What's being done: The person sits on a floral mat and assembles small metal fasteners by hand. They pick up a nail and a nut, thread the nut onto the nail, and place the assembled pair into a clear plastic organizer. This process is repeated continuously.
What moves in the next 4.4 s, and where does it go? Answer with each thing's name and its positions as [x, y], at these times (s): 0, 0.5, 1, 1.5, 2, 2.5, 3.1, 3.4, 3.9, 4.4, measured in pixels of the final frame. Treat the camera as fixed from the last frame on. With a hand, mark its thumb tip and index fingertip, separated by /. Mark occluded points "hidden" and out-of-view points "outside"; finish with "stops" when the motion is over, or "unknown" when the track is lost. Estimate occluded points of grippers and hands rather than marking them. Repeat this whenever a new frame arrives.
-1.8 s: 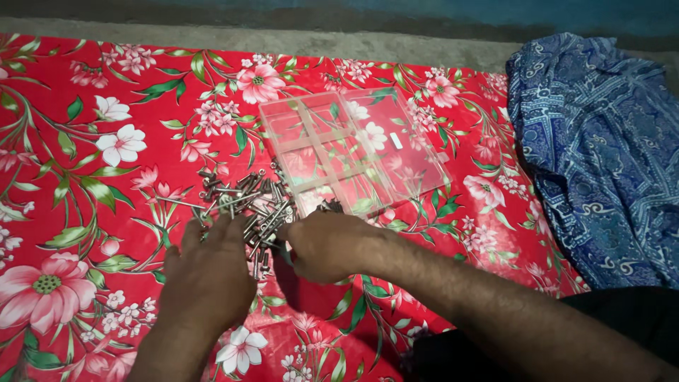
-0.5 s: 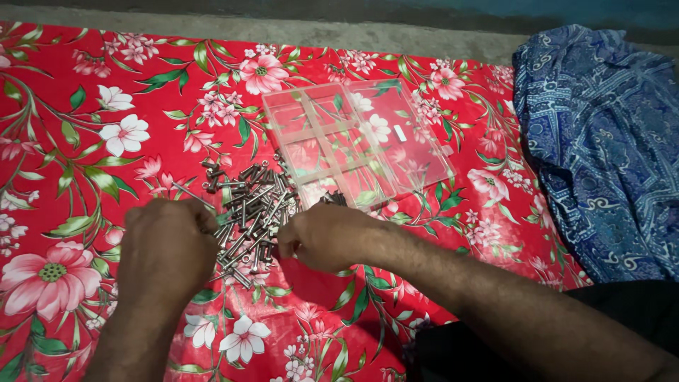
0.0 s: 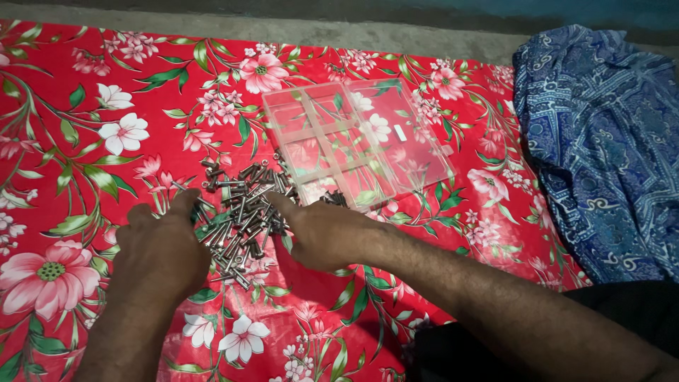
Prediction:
left hand: [188, 253]/[193, 194] [219, 249]/[251, 208] [204, 243]/[206, 182] [213, 239]/[229, 186] [238, 252]/[256, 215] [227, 253]/[240, 216] [248, 241]/[244, 210] [256, 259]/[242, 207] [248, 258]/[238, 214] [239, 250]/[230, 215]
right hand: [305, 248]/[280, 191] [297, 269]/[267, 211] [305, 252]/[270, 210] [304, 249]/[267, 214] [307, 245]/[282, 222] [300, 244]/[279, 222] [290, 244]/[259, 223] [280, 249]/[259, 228] [282, 249]/[277, 229] [279, 241]/[280, 228]

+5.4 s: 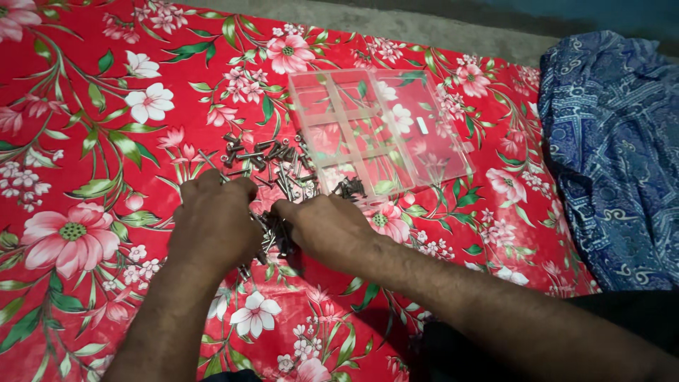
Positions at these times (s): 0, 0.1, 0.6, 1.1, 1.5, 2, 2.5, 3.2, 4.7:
small silver nut: hidden hidden hidden hidden hidden hidden hidden [286, 153] [293, 140]
left hand: [247, 224]/[252, 191] [244, 223]/[250, 191] [237, 201]/[247, 180] [235, 196]/[247, 175] [236, 183]/[239, 162] [225, 179]/[233, 160] [238, 172]/[239, 162] [280, 156]/[279, 116] [283, 153]/[289, 127]
right hand: [296, 227]/[286, 214] [294, 226]/[286, 209] [297, 229]/[286, 214] [297, 229]/[289, 218] [304, 206]/[300, 196] [299, 205]/[298, 199] [306, 218]/[301, 214] [306, 135]/[297, 133] [307, 147]/[302, 105]

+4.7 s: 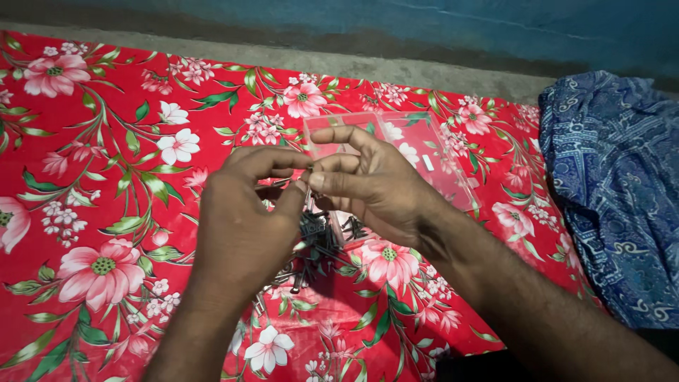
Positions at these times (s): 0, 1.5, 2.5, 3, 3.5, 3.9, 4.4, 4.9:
left hand: [298, 185]/[304, 160] [307, 188]/[288, 179] [309, 179]/[310, 161] [294, 184]/[304, 133] [315, 201]/[312, 151] [313, 195]/[308, 155] [313, 198]/[308, 157] [306, 187]/[290, 133]
right hand: [321, 178]/[316, 140] [312, 181]/[314, 123] [324, 178]/[313, 172] [321, 179]/[307, 170] [322, 178]/[322, 178] [323, 173]/[317, 177] [329, 169]/[317, 176] [315, 183]/[311, 169]

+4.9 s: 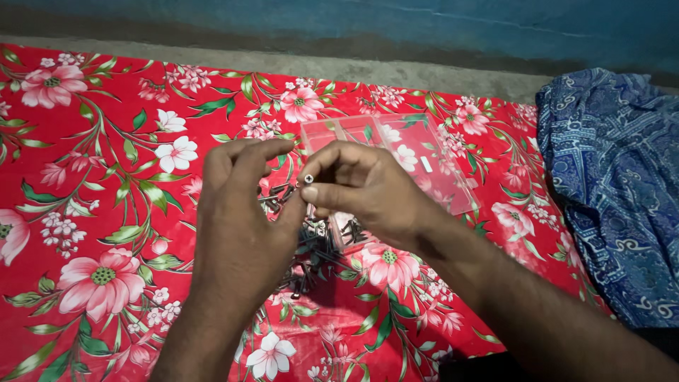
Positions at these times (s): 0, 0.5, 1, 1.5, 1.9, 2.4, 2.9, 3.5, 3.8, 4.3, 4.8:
clear plastic organizer box: [387, 173] [387, 173] [387, 173] [387, 173] [389, 181] [392, 196] stops
short dark metal nail: [308, 181] [307, 171] [357, 204] hidden hidden hidden hidden hidden hidden hidden hidden
left hand: [301, 196]/[284, 144] [299, 195]/[288, 153] [278, 196]/[273, 176] [275, 203]/[271, 192] [275, 202]/[270, 192] [275, 202]/[271, 193] [278, 206]/[270, 197] [268, 215]/[264, 207] [254, 259]/[259, 246] [251, 265]/[257, 246] [255, 255]/[242, 254]
right hand: [310, 192]/[306, 179] [317, 180]/[305, 170] [364, 205]/[361, 203] [372, 214]/[371, 217] [390, 240]/[384, 248] [385, 262]/[383, 265] [319, 219]/[292, 191] [327, 231]/[305, 221] [345, 230]/[334, 233] [341, 259]/[313, 263] [318, 257]/[290, 255]

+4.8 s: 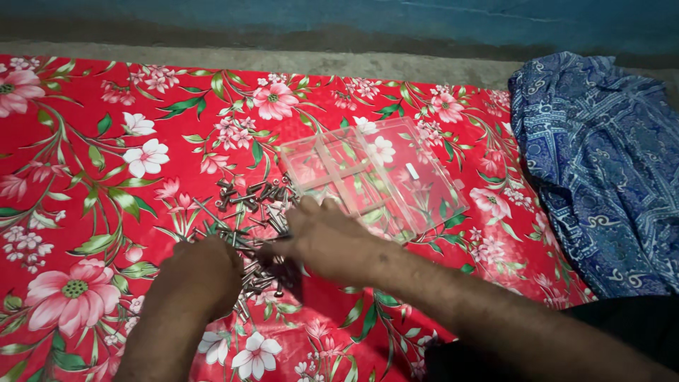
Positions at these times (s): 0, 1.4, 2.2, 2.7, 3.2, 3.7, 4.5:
clear plastic organizer box: [371, 187] [369, 189] [357, 181] [366, 175] [380, 179] [375, 183] [375, 183]
left hand: [231, 258]/[219, 258] [209, 269]/[201, 238] [211, 263]/[205, 242] [213, 263]/[204, 242] [213, 259]/[204, 240] [214, 259]/[208, 241] [185, 222]/[191, 207]
right hand: [295, 256]/[267, 256] [319, 236]/[321, 216] [308, 226]/[302, 193] [317, 212]/[313, 179] [324, 208]/[321, 174] [339, 171]/[337, 162] [326, 269]/[321, 271]

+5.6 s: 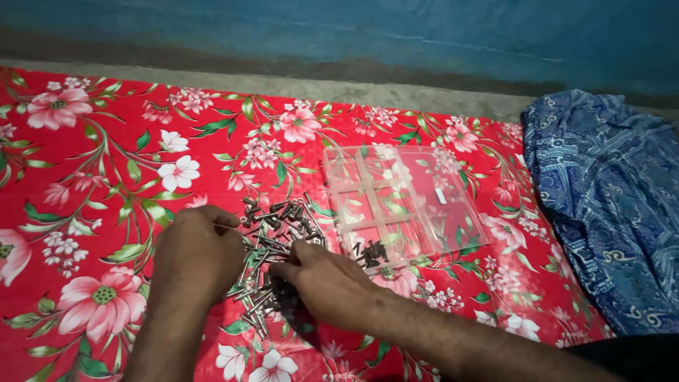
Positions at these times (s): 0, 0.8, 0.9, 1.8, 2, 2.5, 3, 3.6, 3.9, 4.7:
short metal nail: hidden hidden [276, 245] [304, 210] [303, 215] [297, 214] [296, 212] [288, 219] [300, 207] hidden
small silver nut: hidden hidden hidden [304, 208] [302, 213] [295, 212] [294, 210] [285, 217] [300, 204] hidden
left hand: [233, 236]/[228, 226] [249, 223]/[250, 217] [258, 217]/[261, 210] [289, 204]/[290, 209] [294, 205]/[290, 210] [287, 199]/[290, 209] [289, 202]/[289, 215] [285, 216]/[293, 218] [299, 222]/[297, 180] [300, 232]/[289, 194]
right hand: [298, 289]/[273, 272] [280, 270]/[281, 264] [282, 252]/[278, 246] [303, 219]/[305, 206] [299, 224]/[304, 211] [304, 221]/[301, 209] [302, 219]/[299, 207] [302, 219]/[295, 208] [313, 201]/[299, 199] [337, 222]/[326, 188]

